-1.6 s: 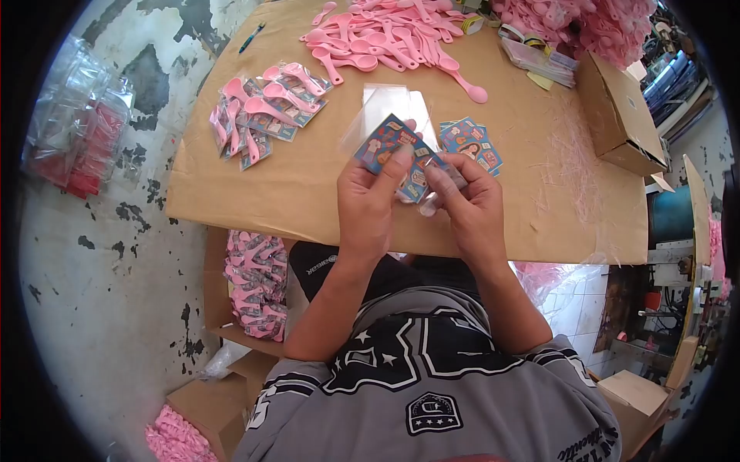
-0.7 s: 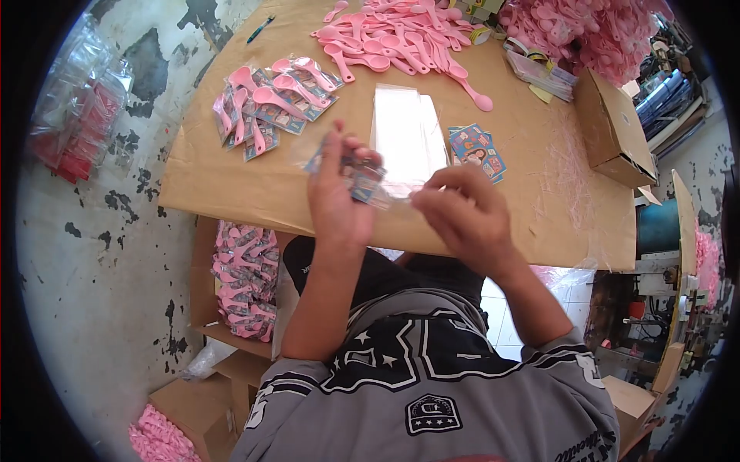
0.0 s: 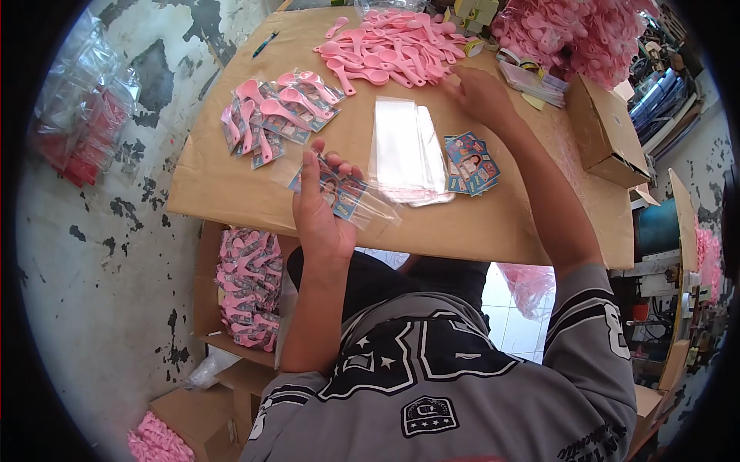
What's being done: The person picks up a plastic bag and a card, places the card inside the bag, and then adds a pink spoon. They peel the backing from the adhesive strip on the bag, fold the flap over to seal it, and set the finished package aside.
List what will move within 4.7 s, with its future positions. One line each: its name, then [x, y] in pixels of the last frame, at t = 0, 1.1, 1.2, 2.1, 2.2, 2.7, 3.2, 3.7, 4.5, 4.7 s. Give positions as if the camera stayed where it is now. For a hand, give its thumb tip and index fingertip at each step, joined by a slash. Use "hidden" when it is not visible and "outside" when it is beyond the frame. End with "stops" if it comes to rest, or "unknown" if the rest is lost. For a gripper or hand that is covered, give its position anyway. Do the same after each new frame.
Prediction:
clear plastic bag: [345, 194] [379, 182] [387, 184] [397, 190] [392, 190] [402, 205] [424, 178] [423, 197] [419, 199] [417, 195]
blue picture card with yellow back: [332, 187] [369, 177] [377, 177] [390, 184] [387, 184] [391, 189] [424, 195] [421, 214] [418, 208] [417, 204]
pink plastic spoon: hidden [370, 173] [369, 170] [384, 169] [381, 170] [387, 174] [431, 163] [428, 168] [422, 177] [421, 173]
left hand: [304, 156]/[321, 142] [320, 146]/[352, 126] [336, 145]/[368, 128] [388, 151]/[407, 140] [382, 150]/[401, 140] [377, 147]/[415, 142] [428, 174]/[429, 150] [432, 193]/[424, 143] [428, 185]/[427, 166] [423, 180]/[424, 162]
right hand: [455, 85]/[452, 73] [413, 199]/[426, 187] [411, 200]/[429, 184] [423, 206]/[436, 164] [421, 222]/[418, 201] [424, 200]/[404, 185] [443, 185]/[449, 145] [450, 162]/[452, 141] [529, 150]/[530, 151] [491, 173]/[482, 172]

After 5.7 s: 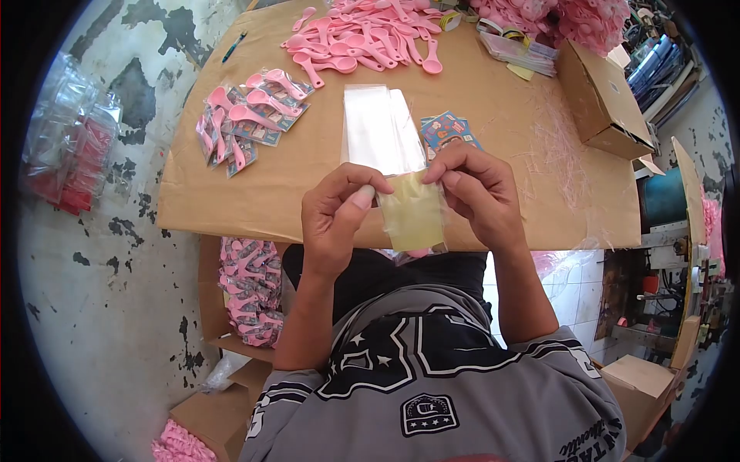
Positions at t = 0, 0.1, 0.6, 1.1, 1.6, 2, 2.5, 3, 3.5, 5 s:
clear plastic bag: [413, 215] [413, 215] [303, 102] [258, 91] stops
blue picture card with yellow back: [412, 211] [413, 212] [303, 102] [259, 95] stops
pink plastic spoon: [416, 253] [418, 252] [297, 101] [254, 87] stops
clear plastic bag: hidden hidden [357, 139] [367, 134] [336, 128] [325, 152] [340, 136] [309, 143] [337, 145] [371, 179]
blue picture card with yellow back: [450, 132] [450, 132] [450, 132] [453, 135] [480, 122] [478, 122] [345, 170] [382, 156] [375, 155] [342, 178]
left hand: [373, 190]/[379, 186] [381, 197]/[380, 190] [289, 133]/[287, 101] [355, 143]/[333, 147] [330, 131]/[322, 129] [317, 137]/[321, 140] [326, 137]/[336, 149] [290, 128]/[291, 115] [322, 137]/[332, 119] [348, 151]/[343, 109]
right hand: [443, 178]/[432, 178] [435, 182]/[428, 175] [481, 135]/[482, 122] [460, 148]/[477, 150] [483, 129]/[480, 135] [484, 129]/[482, 138] [363, 180]/[377, 177] [397, 167]/[401, 164] [390, 163]/[391, 164] [368, 180]/[393, 190]

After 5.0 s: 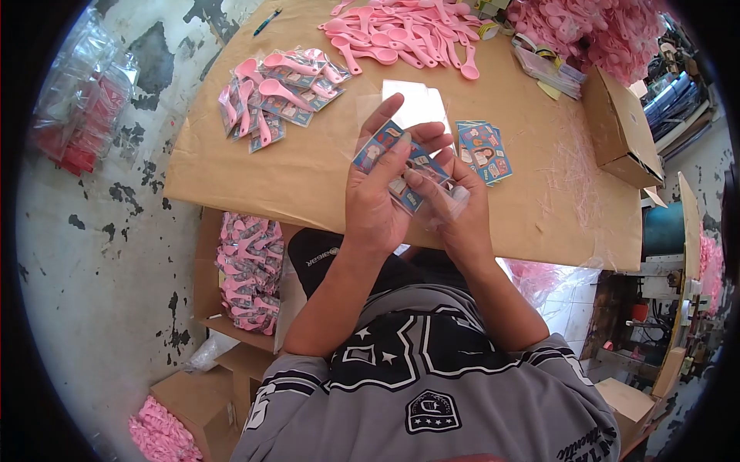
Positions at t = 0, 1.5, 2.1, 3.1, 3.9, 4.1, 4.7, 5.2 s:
clear plastic bag: [412, 173] [345, 163] [338, 160] [425, 182] [417, 188] [436, 201] [441, 178] [446, 196]
blue picture card with yellow back: [400, 166] [333, 155] [323, 153] [415, 173] [412, 167] [428, 179] [437, 197] [444, 214]
pink plastic spoon: [469, 64] [466, 75] [489, 91] [422, 175] [407, 153] [420, 162] [456, 162] hidden
left hand: [401, 141]/[396, 98] [306, 137]/[341, 123] [306, 138]/[335, 122] [424, 168]/[443, 145] [419, 146]/[447, 135] [416, 151]/[448, 144] [446, 170]/[442, 138] [458, 194]/[458, 139]
right hand: [412, 173]/[433, 187] [484, 82]/[481, 75] [508, 110]/[508, 100] [465, 213]/[478, 200] [470, 193]/[462, 171] [448, 195]/[437, 176] [476, 171]/[493, 135] [475, 154]/[478, 137]

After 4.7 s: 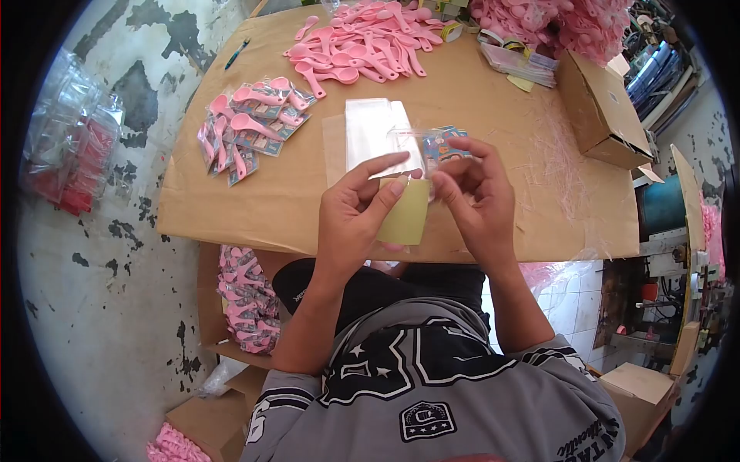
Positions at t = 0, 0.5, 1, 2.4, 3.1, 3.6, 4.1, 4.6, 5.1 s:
clear plastic bag: [406, 192] [411, 209] [393, 207] [392, 205] [269, 121] stops
blue picture card with yellow back: [402, 211] [410, 227] [394, 216] [392, 213] [273, 124] stops
pink plastic spoon: [414, 176] hidden hidden [388, 174] [267, 117] [261, 115] stops
clear plastic bag: [338, 150] [338, 150] [338, 150] [338, 150] [338, 150] [324, 161] [270, 147] [311, 162] [331, 164]
blue picture card with yellow back: [446, 143] [446, 143] [446, 143] [446, 143] [446, 143] [456, 148] [487, 130] [392, 174] [392, 180]
left hand: [402, 186]/[399, 153] [413, 209]/[407, 153] [380, 197]/[383, 175] [363, 196]/[351, 154] [263, 138]/[260, 114] [325, 165]/[312, 167] [299, 159]/[290, 144] [327, 158]/[325, 148] [341, 159]/[345, 146]
right hand: [433, 182]/[448, 142] [426, 166]/[424, 149] [523, 130]/[530, 129] [410, 195]/[418, 161] [462, 148]/[472, 143] [462, 151]/[477, 156] [486, 137]/[481, 135] [406, 181]/[402, 177] [417, 186]/[412, 182]

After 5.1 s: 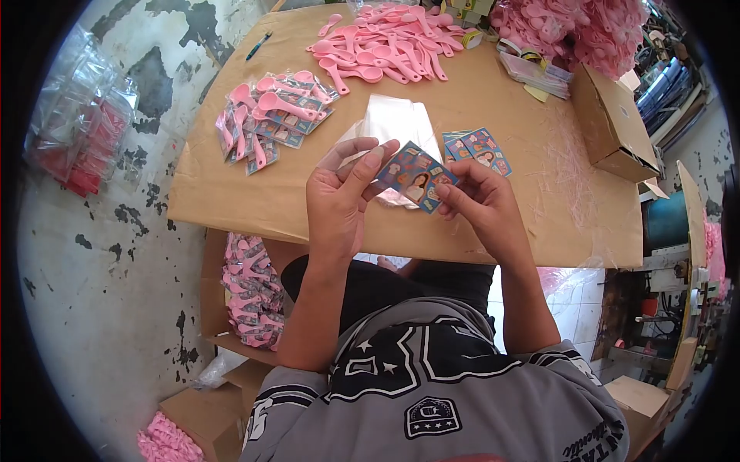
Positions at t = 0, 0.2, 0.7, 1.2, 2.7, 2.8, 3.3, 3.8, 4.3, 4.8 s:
clear plastic bag: [364, 156] [361, 166] [391, 175] [390, 194] [313, 175] [314, 173] [314, 172] [320, 174] [321, 180] [307, 166]
blue picture card with yellow back: [417, 177] [408, 184] [387, 171] [374, 183] [310, 171] [311, 170] [312, 171] [314, 171] [313, 176] [302, 165]
pink plastic spoon: hidden hidden hidden hidden hidden hidden [490, 64] [493, 66] [500, 71] [411, 199]
bunch of pink plastic spoons: [421, 53] [421, 53] [421, 53] [421, 53] [441, 78] [449, 84] stops
left hand: [371, 152]/[374, 140] [375, 154]/[374, 141] [399, 171]/[395, 145] [378, 159]/[370, 117] [300, 151]/[312, 139] [301, 151]/[314, 137] [300, 153]/[313, 140] [303, 153]/[316, 139] [294, 156]/[307, 142] [272, 151]/[289, 128]
right hand: [441, 184]/[436, 181] [436, 189]/[432, 187] [416, 171]/[412, 167] [398, 198]/[420, 209] [460, 81]/[454, 61] [484, 65]/[480, 53] [489, 59]/[484, 56] [505, 75]/[501, 67] [511, 89]/[512, 85] [442, 221]/[432, 211]

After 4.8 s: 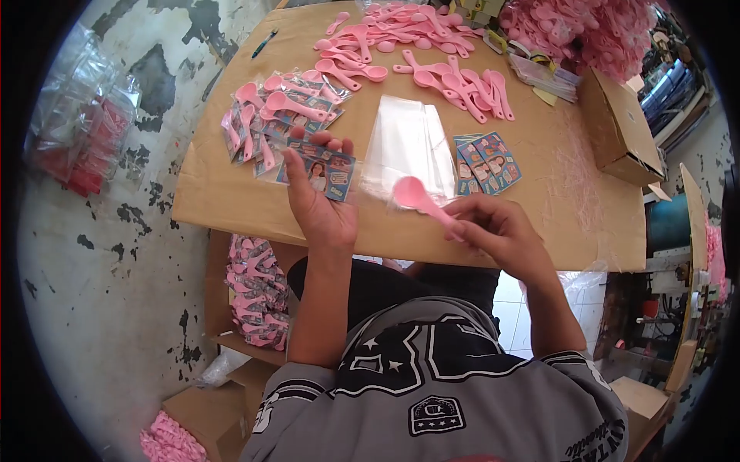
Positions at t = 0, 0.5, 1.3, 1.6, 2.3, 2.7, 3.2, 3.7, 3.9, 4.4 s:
clear plastic bag: [326, 173] [400, 189] [407, 212] [431, 192] [431, 211] [433, 217] [418, 207] [423, 203] [424, 209] [436, 231]
blue picture card with yellow back: [317, 170] [387, 183] [393, 197] [427, 197] [427, 231] [431, 234] [417, 219] [421, 212] [422, 217] [435, 227]
pink plastic spoon: [425, 204] [385, 171] [388, 182] [446, 167] hidden hidden [429, 253] [427, 243] [434, 250] [444, 269]
left hand: [285, 154]/[301, 130] [354, 152]/[380, 134] [375, 156]/[415, 146] [362, 159]/[395, 144] [443, 212]/[429, 158] [440, 224]/[433, 164] [418, 189]/[419, 168] [408, 193]/[409, 168] [401, 194]/[406, 175] [409, 203]/[406, 186]
right hand: [457, 227]/[446, 216] [426, 207]/[441, 187] [428, 212]/[407, 193] [436, 206]/[436, 169] [450, 174]/[453, 152] [458, 164]/[461, 154] [506, 175]/[496, 173] [449, 185]/[443, 179] [451, 187]/[442, 181] [453, 199]/[451, 192]

